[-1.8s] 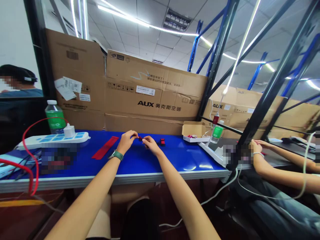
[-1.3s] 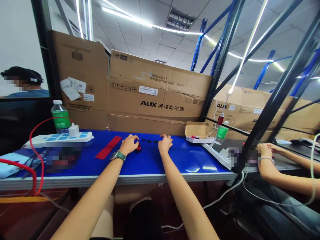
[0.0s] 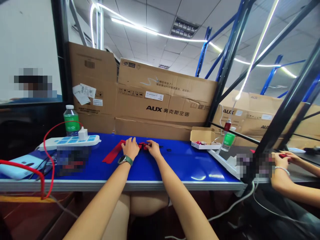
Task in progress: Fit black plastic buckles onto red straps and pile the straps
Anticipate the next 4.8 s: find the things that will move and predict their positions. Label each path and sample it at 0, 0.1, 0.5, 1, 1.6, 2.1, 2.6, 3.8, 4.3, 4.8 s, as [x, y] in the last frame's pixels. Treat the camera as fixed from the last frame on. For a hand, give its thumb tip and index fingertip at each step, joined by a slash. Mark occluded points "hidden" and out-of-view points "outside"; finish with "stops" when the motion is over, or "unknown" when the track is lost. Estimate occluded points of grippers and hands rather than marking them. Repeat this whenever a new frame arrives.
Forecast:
red strap: [116, 153] [116, 153] [117, 163] [123, 156] [130, 149] [127, 152] hidden [160, 161] [150, 153] [161, 156]
black plastic buckle: hidden hidden hidden hidden hidden hidden [162, 149] [155, 145] [146, 141] [144, 143]
left hand: [136, 144]/[135, 139] [132, 145]/[130, 141] [131, 149]/[132, 148] [133, 148]/[133, 147] [147, 149]/[148, 143] [145, 145]/[147, 141] [134, 148]/[135, 146] [154, 149]/[156, 143] [148, 144]/[148, 140] [148, 145]/[147, 142]
right hand: [148, 146]/[147, 141] [152, 144]/[151, 140] [172, 144]/[167, 142] [162, 147]/[161, 144] [151, 150]/[151, 146] [159, 147]/[162, 143] [162, 149]/[164, 146] [156, 145]/[158, 142] [153, 157]/[151, 154] [152, 159]/[151, 155]

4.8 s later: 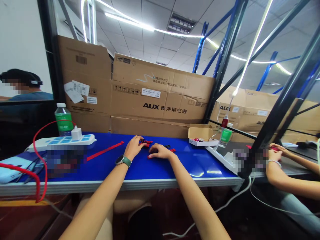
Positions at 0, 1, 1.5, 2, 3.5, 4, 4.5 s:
red strap: [159, 154] [159, 153] [162, 152] [151, 145] [147, 144] [150, 144] [151, 144]
black plastic buckle: [142, 141] [142, 142] [146, 143] [148, 143] [145, 144] [146, 144] [149, 144]
left hand: [145, 143]/[144, 140] [145, 144]/[145, 141] [150, 145]/[148, 145] [151, 144]/[149, 141] [152, 147]/[151, 144] [150, 147]/[151, 142] [150, 145]/[153, 143]
right hand: [149, 157]/[149, 153] [152, 152]/[151, 152] [151, 145]/[151, 147] [151, 145]/[152, 147] [151, 142]/[152, 142] [153, 144]/[151, 142] [152, 146]/[153, 142]

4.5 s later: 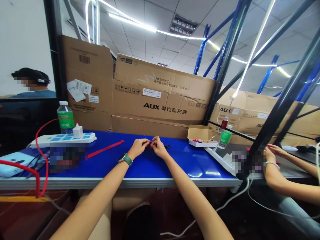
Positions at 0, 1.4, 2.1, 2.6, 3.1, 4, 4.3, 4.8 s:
red strap: [150, 143] [146, 146] [147, 145] [154, 152] [153, 153] [135, 155] [135, 154] [133, 153]
left hand: [149, 145]/[152, 143] [139, 145]/[142, 144] [145, 141]/[145, 146] [146, 147]/[149, 147] [152, 152]/[151, 153] [151, 154]/[153, 153] [152, 154]/[152, 151] [150, 150]/[152, 150]
right hand: [152, 145]/[153, 141] [147, 150]/[148, 147] [148, 147]/[149, 143] [165, 146]/[161, 143] [163, 149]/[157, 145] [158, 143]/[158, 139] [157, 142]/[157, 139] [156, 143]/[157, 144]

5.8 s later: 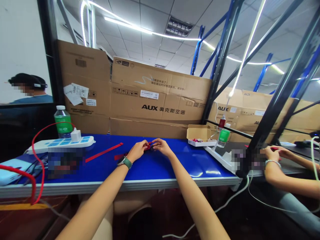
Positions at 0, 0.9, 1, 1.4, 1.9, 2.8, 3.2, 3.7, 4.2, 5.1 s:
red strap: [134, 153] [138, 150] [139, 150] [150, 150] [154, 151] [149, 146] [148, 145] [150, 145] [149, 149] [150, 145]
black plastic buckle: [151, 145] [151, 146] [151, 147] [148, 150] [148, 151] hidden hidden hidden hidden hidden
left hand: [147, 147]/[149, 146] [149, 148]/[149, 144] [149, 148]/[150, 145] [151, 154]/[150, 149] [149, 155]/[149, 152] [148, 142]/[148, 142] [149, 146]/[149, 146] [148, 143]/[149, 143] [146, 144]/[148, 145] [150, 144]/[149, 142]
right hand: [153, 149]/[152, 143] [151, 147]/[152, 146] [151, 147]/[151, 147] [152, 146]/[154, 146] [159, 140]/[161, 140] [151, 145]/[149, 144] [150, 147]/[150, 148] [151, 145]/[151, 146] [150, 145]/[149, 144] [151, 145]/[152, 140]

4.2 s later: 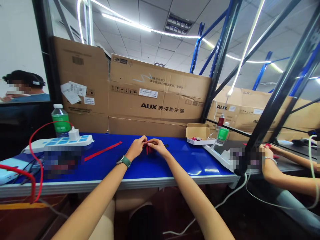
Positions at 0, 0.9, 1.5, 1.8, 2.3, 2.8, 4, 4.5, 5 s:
right hand: [149, 143]/[148, 143] [150, 144]/[151, 139] [152, 142]/[153, 138] [154, 140]/[152, 135] [150, 142]/[149, 141] [151, 142]/[150, 141] [151, 141]/[153, 142] stops

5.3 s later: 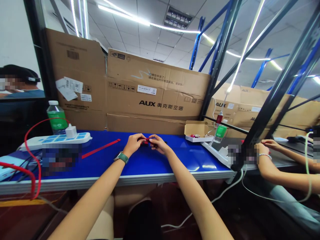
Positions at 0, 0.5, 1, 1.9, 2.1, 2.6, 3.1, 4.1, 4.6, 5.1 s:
red strap: [147, 141] [155, 141] [152, 141] [154, 142] [154, 142] [154, 142] [154, 142] [154, 142] hidden hidden
red strap: [101, 149] [101, 149] [98, 152] [136, 153] [144, 154] [148, 154] [148, 154] [154, 152] [158, 148] [157, 147]
black plastic buckle: hidden hidden hidden hidden [162, 143] [164, 138] [149, 141] [137, 137] [140, 138] [144, 139]
left hand: [145, 140]/[147, 140] [133, 143]/[137, 139] [128, 144]/[126, 142] [141, 150]/[147, 151] [145, 152]/[155, 148] [146, 150]/[153, 146] [149, 145]/[151, 140] [140, 137]/[138, 136] [142, 137]/[141, 138] [147, 141]/[146, 140]
right hand: [150, 140]/[150, 138] [153, 141]/[155, 140] [153, 143]/[152, 141] [164, 143]/[163, 140] [163, 143]/[162, 140] [164, 135]/[165, 133] [149, 140]/[152, 137] [146, 154]/[145, 151] [148, 144]/[147, 143] [147, 142]/[148, 144]

